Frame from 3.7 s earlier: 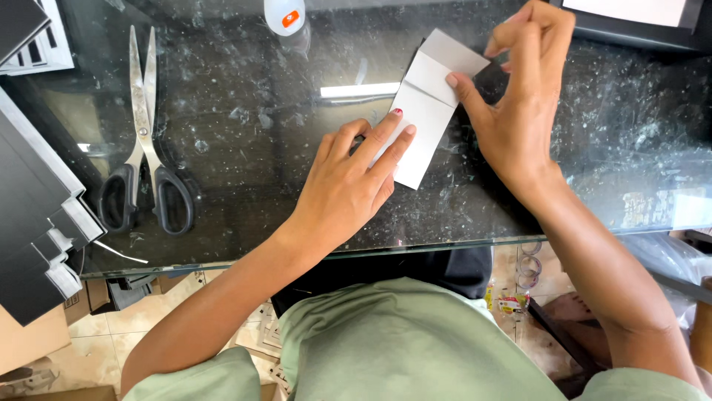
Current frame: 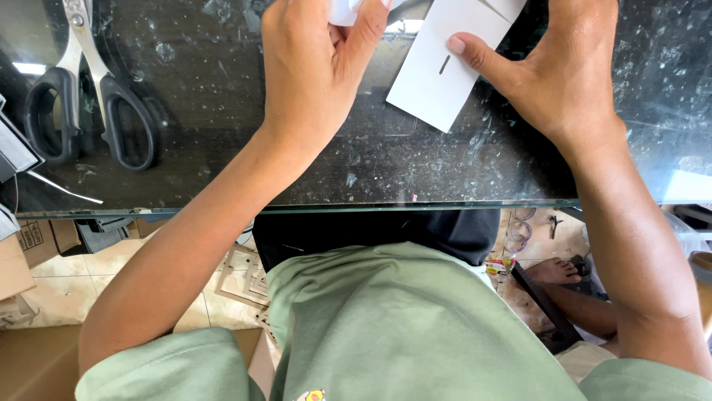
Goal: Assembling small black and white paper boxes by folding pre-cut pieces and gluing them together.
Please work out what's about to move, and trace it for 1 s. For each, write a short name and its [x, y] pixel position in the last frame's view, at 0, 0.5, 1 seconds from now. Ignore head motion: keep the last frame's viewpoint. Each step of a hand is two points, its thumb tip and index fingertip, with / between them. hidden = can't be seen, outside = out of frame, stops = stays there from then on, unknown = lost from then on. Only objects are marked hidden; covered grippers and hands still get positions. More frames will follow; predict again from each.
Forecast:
black and white paper box piece: hidden [460, 37] [458, 53]
white glue bottle with orange cap: [348, 9] outside outside
left hand: outside/[349, 19] outside outside

